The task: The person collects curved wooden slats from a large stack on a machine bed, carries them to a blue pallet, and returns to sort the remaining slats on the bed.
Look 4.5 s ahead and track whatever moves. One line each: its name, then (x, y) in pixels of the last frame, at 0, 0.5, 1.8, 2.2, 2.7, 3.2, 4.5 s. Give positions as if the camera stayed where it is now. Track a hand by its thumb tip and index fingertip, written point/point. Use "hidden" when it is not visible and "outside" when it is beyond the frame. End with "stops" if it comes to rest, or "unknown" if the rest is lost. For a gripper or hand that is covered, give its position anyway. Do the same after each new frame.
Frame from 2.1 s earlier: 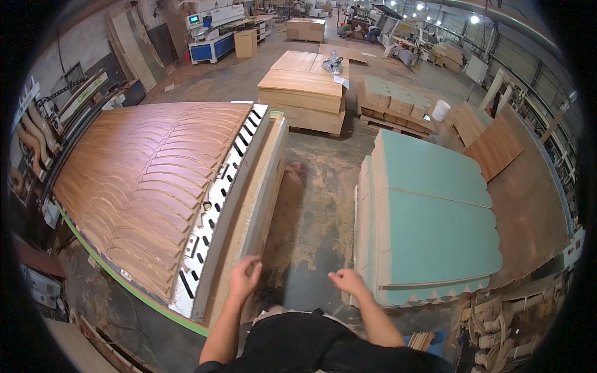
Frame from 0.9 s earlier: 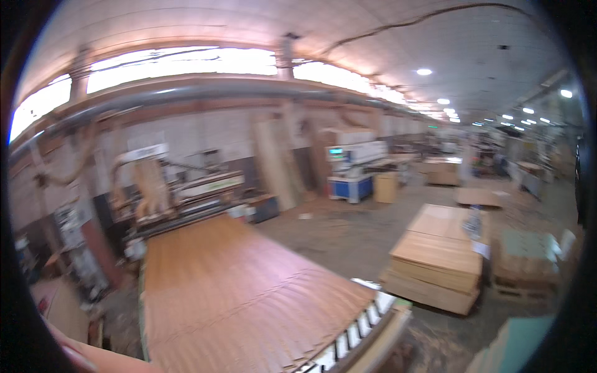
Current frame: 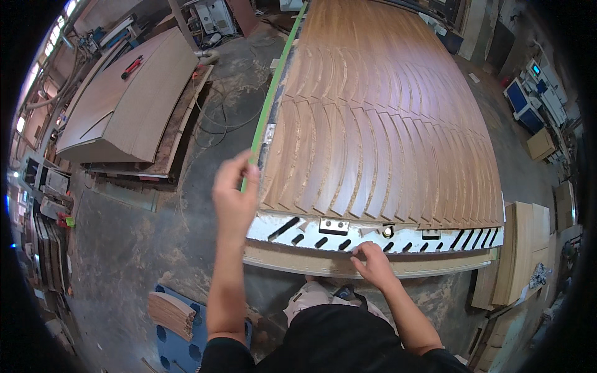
curved wooden slat: (280, 154) (280, 154) (277, 200) (320, 192) (436, 195) (434, 192) (440, 193)
left hand: (254, 168)/(250, 153) (277, 212)/(268, 196) (262, 223)/(257, 210) (292, 210)/(289, 197) (350, 239)/(352, 227) (356, 242)/(356, 229) (289, 208)/(280, 199)
right hand: (354, 260)/(358, 254) (360, 249)/(358, 231) (319, 240)/(318, 229) (353, 237)/(352, 228) (427, 229)/(425, 224) (418, 229)/(429, 221) (294, 172)/(301, 166)

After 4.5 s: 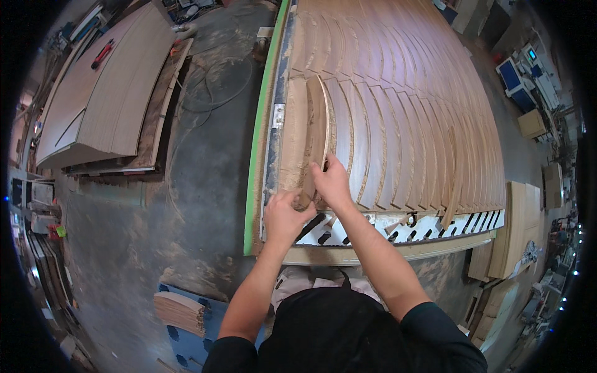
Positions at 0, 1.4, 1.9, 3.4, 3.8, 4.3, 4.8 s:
curved wooden slat: (319, 135) (463, 176) (455, 173) (461, 181) stops
curved wooden slat: (343, 138) (343, 138) (343, 138) (370, 155) (457, 169) (455, 175) (456, 174)
left hand: (313, 206)/(301, 194) (332, 214)/(330, 205) (329, 207)/(317, 191) (354, 238)/(342, 226) (370, 204)/(360, 188) (347, 188)/(333, 175) (346, 195)/(333, 182)
right hand: (315, 163)/(320, 154) (449, 203)/(459, 195) (441, 197)/(457, 192) (362, 186)/(358, 184) (445, 191)/(455, 183) (443, 190)/(454, 183) (446, 185)/(456, 181)

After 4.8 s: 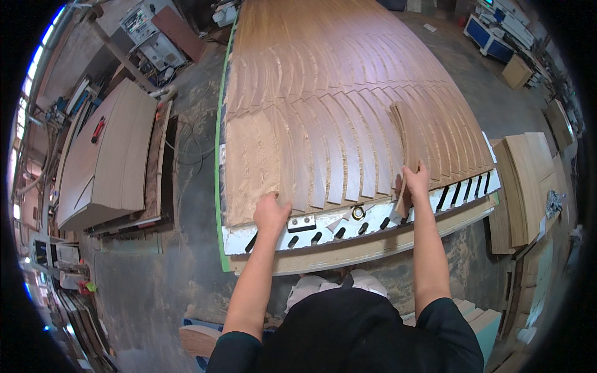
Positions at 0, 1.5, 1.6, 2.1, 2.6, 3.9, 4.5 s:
curved wooden slat: (285, 157) (313, 159) (347, 161) (413, 158) stops
curved wooden slat: (301, 154) (301, 154) (301, 154) (301, 154) (301, 154) (290, 160) (283, 149)
left hand: (287, 204)/(276, 196) (282, 216)/(279, 209) (298, 214)/(296, 207) (395, 205)/(387, 193) (401, 210)/(392, 195) (288, 219)/(277, 212) (296, 227)/(292, 221)
right hand: (404, 167)/(419, 159) (316, 181)/(317, 174) (353, 178)/(356, 168) (415, 169)/(418, 162) (403, 169)/(414, 159) (291, 186)/(297, 183) (298, 184)/(299, 175)

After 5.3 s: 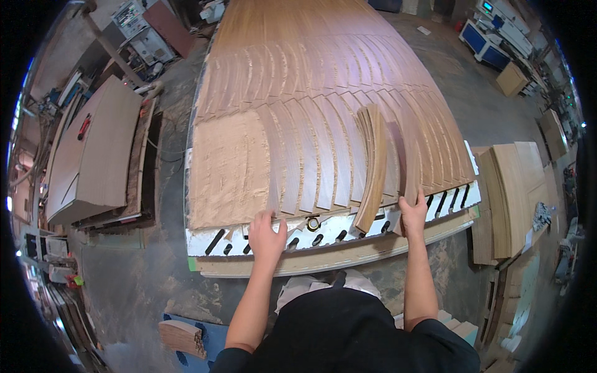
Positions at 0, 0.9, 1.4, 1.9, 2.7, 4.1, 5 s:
curved wooden slat: (410, 173) (391, 171) (391, 171) (391, 171) (397, 164) (379, 161) hidden
curved wooden slat: (276, 159) (266, 164) (267, 164) (412, 165) (414, 181) (390, 153) (378, 155)
left hand: (283, 221)/(272, 210) (266, 223)/(254, 219) (265, 235)/(260, 227) (351, 232)/(347, 216) (390, 202)/(397, 186) (380, 217)/(385, 211) (302, 209)/(290, 197)
right hand: (401, 197)/(415, 185) (284, 187)/(289, 178) (278, 198)/(280, 182) (409, 195)/(419, 185) (406, 207)/(420, 192) (382, 185)/(393, 170) (370, 178)/(391, 163)

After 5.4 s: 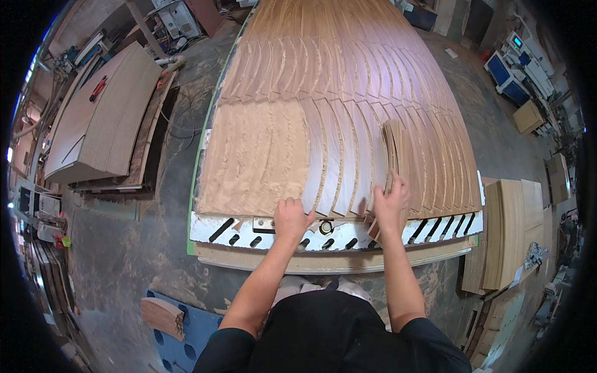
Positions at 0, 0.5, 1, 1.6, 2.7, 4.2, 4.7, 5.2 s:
curved wooden slat: (400, 168) (404, 185) (404, 185) (404, 185) hidden hidden hidden hidden
curved wooden slat: (315, 157) (307, 157) (295, 151) (423, 169) (405, 184) (405, 188) (405, 188) hidden
curved wooden slat: (332, 157) (332, 157) (332, 157) (332, 157) (332, 157) (327, 161) (317, 142) (384, 173)
left hand: (311, 212)/(299, 206) (296, 212)/(282, 202) (299, 232)/(292, 227) (350, 230)/(345, 220) (343, 238)/(340, 228) (320, 216)/(305, 212) (307, 231)/(299, 225) (342, 210)/(331, 199)
right hand: (377, 187)/(392, 172) (314, 187)/(322, 175) (305, 184)/(305, 172) (412, 203)/(420, 195) (393, 209)/(423, 195) (345, 196)/(359, 177) (311, 184)/(313, 175) (387, 193)/(385, 185)

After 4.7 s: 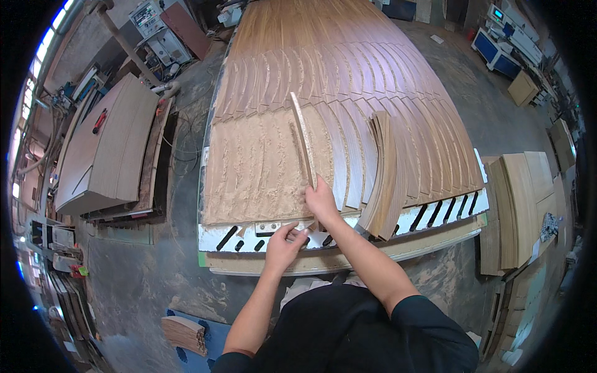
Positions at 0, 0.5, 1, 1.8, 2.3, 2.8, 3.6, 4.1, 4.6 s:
curved wooden slat: (304, 145) (371, 163) (407, 169) (412, 174) (412, 174) (418, 178) (399, 175) (403, 171) (404, 171)
curved wooden slat: (338, 154) (338, 154) (338, 157) (360, 179) (368, 179) (383, 177) (388, 175) stops
left hand: (305, 230)/(298, 225) (338, 206)/(327, 197) (338, 207)/(324, 203) (345, 234)/(339, 228) (344, 236)/(344, 232) (363, 231)/(362, 220) (366, 231)/(361, 221) (373, 231)/(366, 212) (361, 205)/(351, 196)
right hand: (305, 186)/(306, 177) (378, 183)/(376, 176) (402, 192)/(409, 181) (362, 186)/(378, 169) (397, 197)/(413, 185) (412, 207)/(419, 197) (389, 206)/(402, 193) (390, 200)/(403, 185) (373, 197)/(406, 187)

